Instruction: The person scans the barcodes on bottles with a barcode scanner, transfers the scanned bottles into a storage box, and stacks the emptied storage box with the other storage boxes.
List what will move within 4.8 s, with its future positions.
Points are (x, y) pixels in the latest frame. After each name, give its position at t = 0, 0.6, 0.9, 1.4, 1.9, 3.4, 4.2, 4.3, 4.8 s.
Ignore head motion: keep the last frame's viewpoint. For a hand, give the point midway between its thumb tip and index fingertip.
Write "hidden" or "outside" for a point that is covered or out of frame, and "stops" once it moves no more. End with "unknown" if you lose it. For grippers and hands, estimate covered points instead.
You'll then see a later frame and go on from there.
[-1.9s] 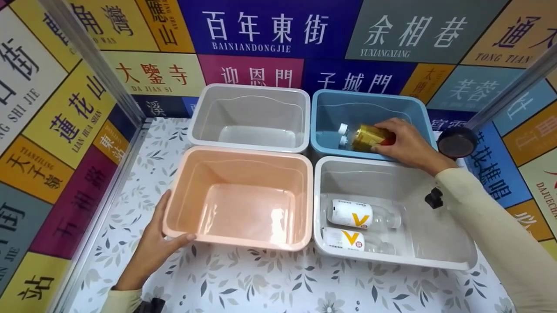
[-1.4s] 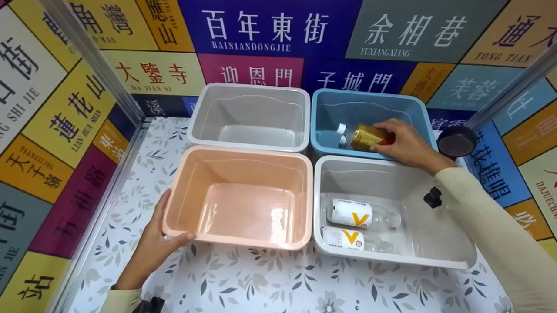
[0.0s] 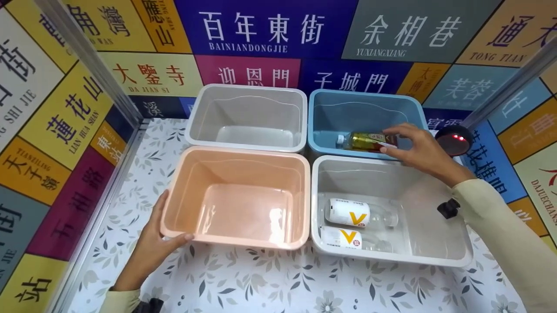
right hand: (387, 139) (385, 148) (382, 155) (377, 168) (372, 177) (361, 192) (358, 198) stops

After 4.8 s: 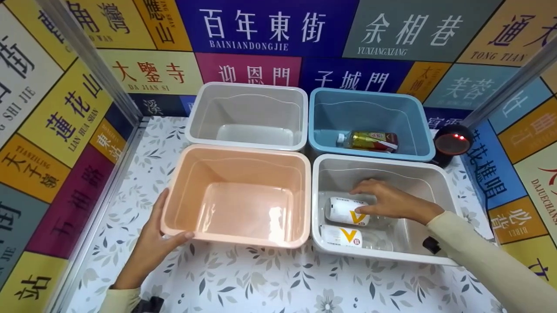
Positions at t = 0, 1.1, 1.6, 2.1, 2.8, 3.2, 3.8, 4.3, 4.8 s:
clear bottle with white label and yellow V: (359, 212) (359, 212) (358, 210) (358, 209) (369, 199) (373, 196) (382, 190) (391, 187) (406, 183)
right hand: (358, 200) (355, 205) (355, 206) (356, 204) (370, 191) (376, 187) (389, 178) (400, 174) (416, 169)

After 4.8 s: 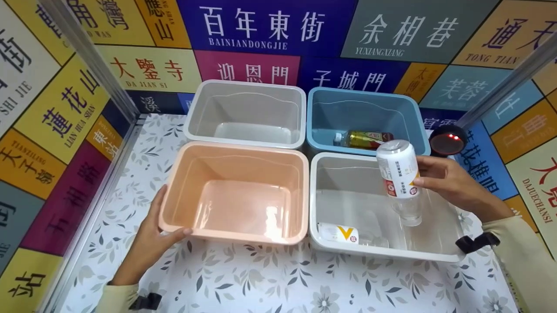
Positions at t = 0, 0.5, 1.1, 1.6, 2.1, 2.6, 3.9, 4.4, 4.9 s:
clear bottle with white label and yellow V: (402, 181) (419, 177) (436, 172) (457, 165) (471, 161) (473, 162) (465, 168) (463, 167) (456, 171)
right hand: (412, 167) (431, 160) (451, 155) (471, 149) (488, 145) (488, 148) (478, 155) (480, 156) (468, 161)

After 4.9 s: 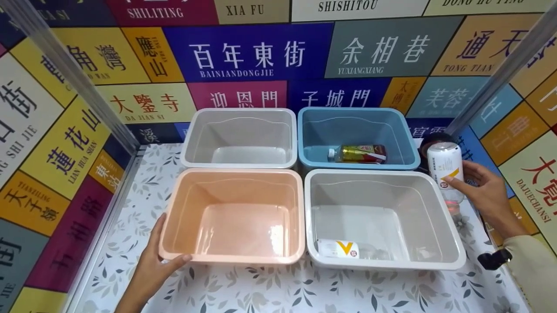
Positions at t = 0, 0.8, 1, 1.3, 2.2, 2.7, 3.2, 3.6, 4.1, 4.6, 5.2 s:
clear bottle with white label and yellow V: (447, 177) (444, 182) (444, 182) (446, 180) (445, 167) (444, 161) (439, 159) (431, 157) (419, 155) (408, 154) (398, 152)
right hand: (458, 166) (451, 171) (451, 171) (455, 168) (453, 157) (451, 150) (446, 149) (437, 148) (424, 147) (409, 148) (399, 147)

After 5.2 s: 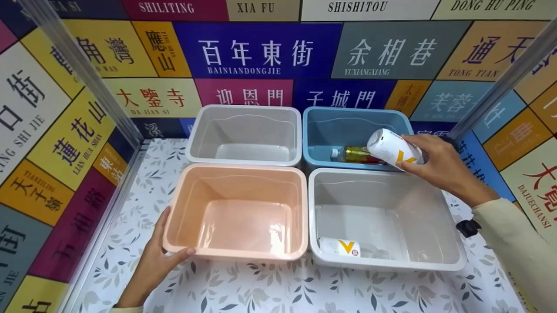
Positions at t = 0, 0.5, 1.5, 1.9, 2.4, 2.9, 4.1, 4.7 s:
clear bottle with white label and yellow V: (402, 153) (392, 154) (373, 154) (364, 153) (355, 152) (346, 150) (330, 147) (322, 146)
right hand: (403, 148) (394, 149) (372, 150) (364, 147) (354, 145) (345, 144) (324, 141) (317, 141)

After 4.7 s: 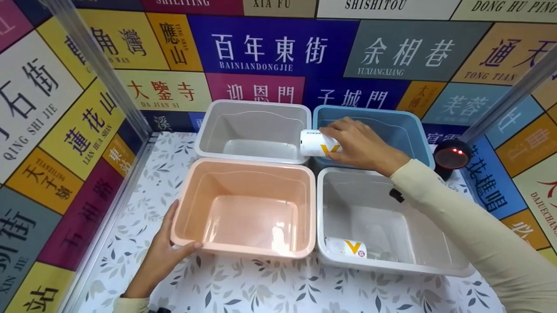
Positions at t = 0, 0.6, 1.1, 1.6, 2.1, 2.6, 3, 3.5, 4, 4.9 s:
clear bottle with white label and yellow V: (332, 145) (322, 145) (313, 143) (306, 143) (298, 143) (290, 143) (283, 142) (276, 142) (270, 143) (266, 143)
right hand: (327, 140) (318, 140) (308, 139) (301, 138) (292, 139) (284, 138) (278, 138) (272, 136) (267, 138) (262, 137)

